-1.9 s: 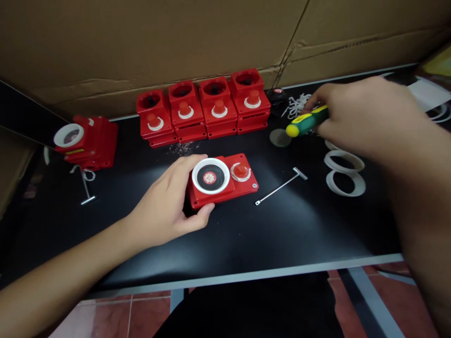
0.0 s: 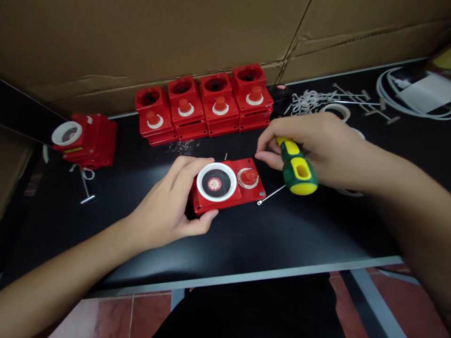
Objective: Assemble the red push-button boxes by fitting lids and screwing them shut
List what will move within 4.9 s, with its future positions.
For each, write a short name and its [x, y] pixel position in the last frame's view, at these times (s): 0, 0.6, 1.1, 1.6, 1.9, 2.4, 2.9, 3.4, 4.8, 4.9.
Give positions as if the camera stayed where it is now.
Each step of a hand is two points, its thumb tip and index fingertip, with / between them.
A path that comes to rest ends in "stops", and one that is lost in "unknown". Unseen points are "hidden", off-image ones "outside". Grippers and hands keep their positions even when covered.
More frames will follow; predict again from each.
red push-button box with white ring and black disc: [230, 185] [234, 229] [235, 229] [231, 199] [227, 188] stops
green and yellow screwdriver: [293, 158] [244, 163] [243, 171] [294, 159] [292, 164] [296, 163] [302, 155] [301, 156] [338, 132] [334, 133]
small silver screw: [226, 156] [226, 156] [240, 153] [255, 151] [254, 158] [259, 155] [261, 151] [251, 162] stops
left hand: [213, 209]/[217, 164] [206, 241]/[233, 204] [207, 240]/[235, 205] [210, 220]/[225, 176] [208, 210]/[215, 167] [209, 208]/[216, 166] [209, 205]/[213, 166] [209, 206]/[212, 165] [208, 207]/[216, 166] [208, 206]/[216, 166]
right hand: [257, 159]/[263, 162] [229, 154]/[216, 142] [227, 157]/[227, 161] [256, 160]/[260, 158] [252, 169]/[256, 163] [256, 168]/[264, 159] [257, 163]/[267, 157] [246, 167]/[253, 167] [283, 119]/[302, 144] [276, 119]/[298, 145]

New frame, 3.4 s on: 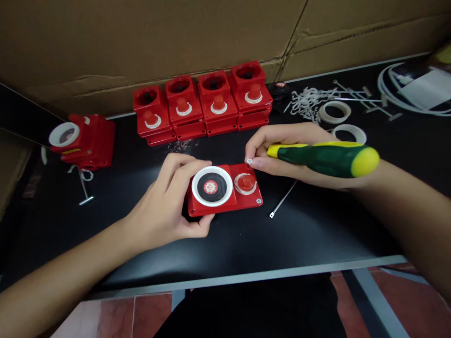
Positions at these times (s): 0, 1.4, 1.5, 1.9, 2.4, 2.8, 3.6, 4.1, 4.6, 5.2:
green and yellow screwdriver: [300, 155] [337, 130] [334, 131] [334, 119] [332, 120] [309, 100] [298, 91] [299, 107] [301, 95] [303, 101]
right hand: [244, 167]/[252, 167] [280, 117]/[301, 143] [272, 117]/[297, 144] [279, 114]/[293, 141] [272, 125]/[287, 136] [248, 153]/[277, 109] [280, 130]/[256, 131] [258, 162]/[269, 138] [294, 120]/[265, 127] [266, 143]/[271, 130]

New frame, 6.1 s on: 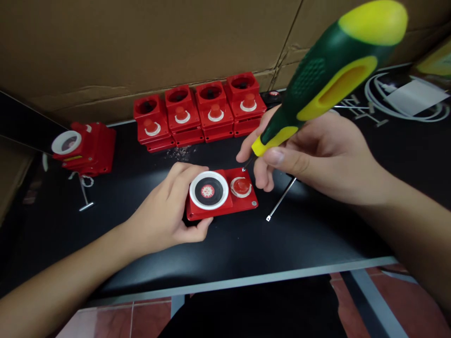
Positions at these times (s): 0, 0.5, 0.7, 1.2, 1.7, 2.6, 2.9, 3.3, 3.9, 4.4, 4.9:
green and yellow screwdriver: [285, 119] [278, 115] [276, 121] [278, 116] [277, 122] [275, 123] [277, 127] [277, 122] [283, 127] [290, 117] [289, 127]
right hand: [254, 156]/[251, 151] [270, 143]/[255, 148] [261, 150]/[264, 155] [273, 136]/[252, 150] [253, 156]/[252, 152] [259, 155]/[255, 157] [253, 160]/[258, 161] [259, 154]/[248, 157] [255, 160]/[255, 159] [272, 145]/[245, 140] [254, 168]/[265, 167]

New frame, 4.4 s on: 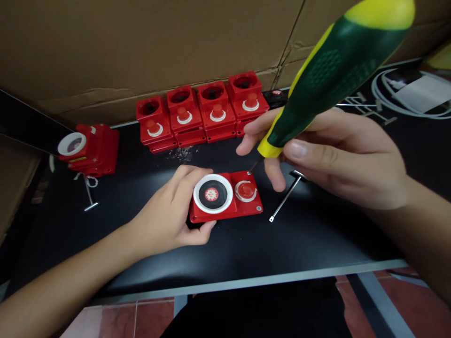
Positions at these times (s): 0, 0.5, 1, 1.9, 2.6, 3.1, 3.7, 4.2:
green and yellow screwdriver: [295, 116] [293, 126] [296, 130] [293, 124] [300, 131] [288, 130] [303, 125] [288, 125]
right hand: [275, 145]/[248, 140] [257, 169]/[268, 167] [262, 170]/[256, 146] [263, 165]/[255, 146] [255, 180]/[272, 146] [259, 170]/[257, 159] [259, 163]/[264, 147] [261, 168]/[260, 159]

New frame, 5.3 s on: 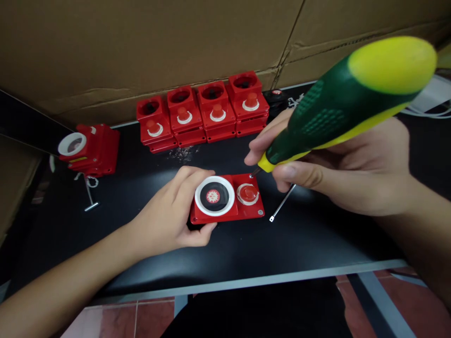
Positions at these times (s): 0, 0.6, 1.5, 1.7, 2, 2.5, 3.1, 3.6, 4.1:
red push-button box with white ring and black disc: [228, 199] [229, 200] [230, 201] [229, 200] [229, 200] [230, 200] [225, 191] [223, 194] [219, 184]
green and yellow screwdriver: [295, 138] [310, 143] [296, 139] [290, 130] [280, 135] [301, 140] [325, 126] [279, 154] [276, 153]
small silver screw: [251, 176] [253, 178] [255, 181] [254, 178] [254, 179] [255, 180] [245, 166] stops
left hand: [212, 220]/[218, 177] [212, 221]/[218, 179] [212, 222]/[220, 179] [212, 220]/[220, 179] [213, 222]/[221, 178] [212, 221]/[221, 178] [211, 214]/[213, 173] [220, 235]/[210, 172] [223, 233]/[209, 169]
right hand: [262, 176]/[256, 162] [262, 179]/[271, 147] [252, 185]/[280, 149] [258, 170]/[285, 155] [254, 169]/[282, 170] [248, 184]/[276, 158] [268, 146]/[276, 129] [258, 173]/[241, 168] [263, 173]/[252, 164]

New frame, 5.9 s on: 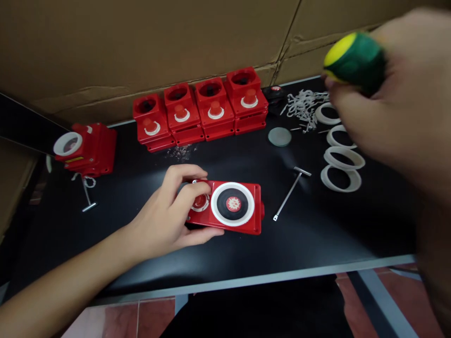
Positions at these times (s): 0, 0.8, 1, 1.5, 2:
red push-button box with white ring and black disc: [223, 206] [224, 206] [224, 206] [221, 205] [214, 192]
green and yellow screwdriver: hidden [313, 113] [313, 114] [307, 120] [303, 168]
left hand: [221, 227]/[213, 190] [219, 230]/[222, 189] [212, 222]/[236, 208] [217, 224]/[229, 203] [212, 210]/[224, 186]

